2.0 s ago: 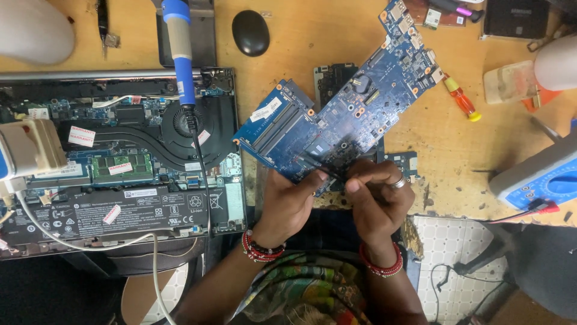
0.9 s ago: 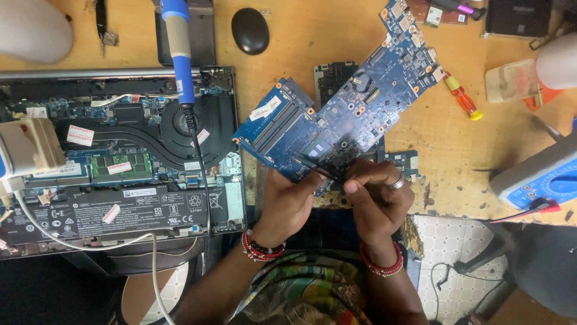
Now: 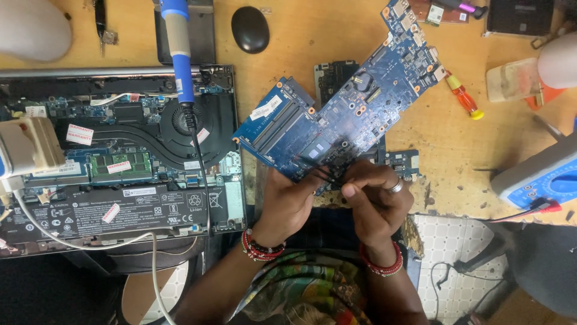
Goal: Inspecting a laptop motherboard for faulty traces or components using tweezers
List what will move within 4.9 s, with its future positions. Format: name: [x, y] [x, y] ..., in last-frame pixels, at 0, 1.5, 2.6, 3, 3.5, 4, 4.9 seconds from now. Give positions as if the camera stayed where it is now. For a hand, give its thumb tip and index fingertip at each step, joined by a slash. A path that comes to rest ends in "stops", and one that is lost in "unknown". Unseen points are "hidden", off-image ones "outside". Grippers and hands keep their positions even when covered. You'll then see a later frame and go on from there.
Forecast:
left hand: [330, 180]/[311, 145] [332, 173]/[316, 135] [329, 178]/[319, 147] [330, 179]/[316, 146] [334, 180]/[321, 149] [334, 174]/[314, 132] [333, 174]/[311, 131]

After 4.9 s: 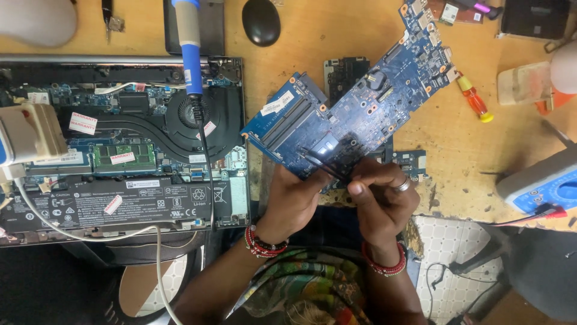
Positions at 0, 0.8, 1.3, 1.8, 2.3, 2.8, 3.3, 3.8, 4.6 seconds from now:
left hand: [339, 172]/[318, 127] [344, 171]/[324, 130] [344, 173]/[324, 133] [339, 174]/[320, 138] [339, 173]/[319, 133] [340, 170]/[320, 135] [341, 169]/[322, 128] [342, 168]/[327, 135] [342, 168]/[329, 140]
right hand: [351, 178]/[355, 182] [352, 180]/[355, 183] [344, 183]/[349, 187] [346, 181]/[349, 184] [342, 180]/[347, 183] [343, 180]/[349, 182] [345, 178]/[348, 182] [339, 180]/[345, 183] [339, 179]/[345, 181]

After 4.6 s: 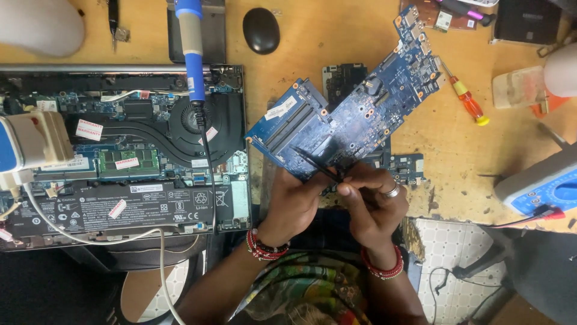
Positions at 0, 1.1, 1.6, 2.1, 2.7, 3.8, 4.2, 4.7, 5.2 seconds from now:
blue laptop motherboard: [356, 122] [356, 122] [356, 122] [355, 121] [357, 121] [356, 121] [357, 121] [361, 122] [376, 136]
black tweezers: [331, 174] [333, 173] [328, 175] [331, 174] [360, 162] [364, 160] [372, 157] [392, 171] [398, 187]
left hand: [342, 172]/[329, 144] [344, 172]/[330, 136] [340, 170]/[327, 139] [340, 174]/[331, 144] [342, 171]/[318, 130] [340, 169]/[315, 130] [340, 171]/[315, 129] [340, 174]/[315, 133] [344, 183]/[324, 138]
right hand: [339, 182]/[345, 184] [341, 182]/[346, 182] [337, 184]/[344, 184] [338, 181]/[345, 182] [366, 176]/[365, 174] [375, 174]/[371, 172] [381, 170]/[385, 161] [392, 187]/[402, 181] [403, 204]/[412, 200]

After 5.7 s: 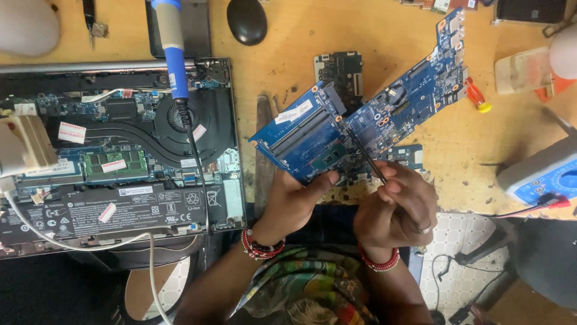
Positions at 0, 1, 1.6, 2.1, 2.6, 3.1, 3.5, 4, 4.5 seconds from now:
blue laptop motherboard: [371, 128] [374, 131] [371, 128] [364, 123] [359, 121] stops
black tweezers: [380, 175] [389, 180] [384, 177] [407, 185] [351, 179] [350, 167] stops
left hand: [338, 178]/[320, 134] [341, 179]/[323, 131] [340, 176]/[323, 133] [335, 174]/[311, 128] [332, 175]/[304, 126] [338, 173]/[311, 126] [333, 173]/[307, 124] stops
right hand: [384, 185]/[388, 187] [395, 193]/[400, 190] [384, 190]/[390, 185] [415, 207]/[416, 195] [351, 187]/[362, 182] [356, 174]/[362, 175] [350, 174]/[358, 178] stops

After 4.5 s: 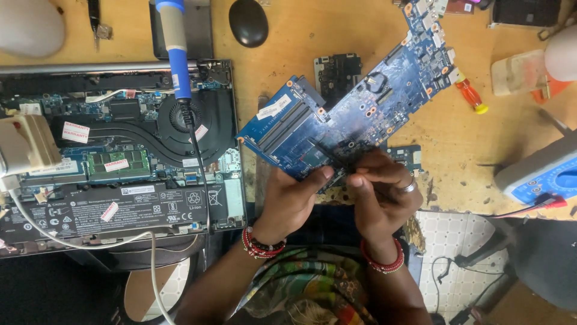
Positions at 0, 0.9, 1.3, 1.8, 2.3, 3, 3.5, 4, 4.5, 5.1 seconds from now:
black tweezers: [347, 167] [349, 166] [350, 165] [356, 162] [357, 160] [354, 160] [353, 160] [353, 165] [349, 169] [357, 161]
right hand: [352, 172]/[359, 177] [355, 170]/[362, 175] [356, 168]/[361, 173] [361, 169]/[366, 172] [364, 166]/[369, 170] [359, 163]/[363, 167] [358, 164]/[365, 167] [359, 168]/[366, 172] [355, 171]/[363, 175] [364, 167]/[369, 168]

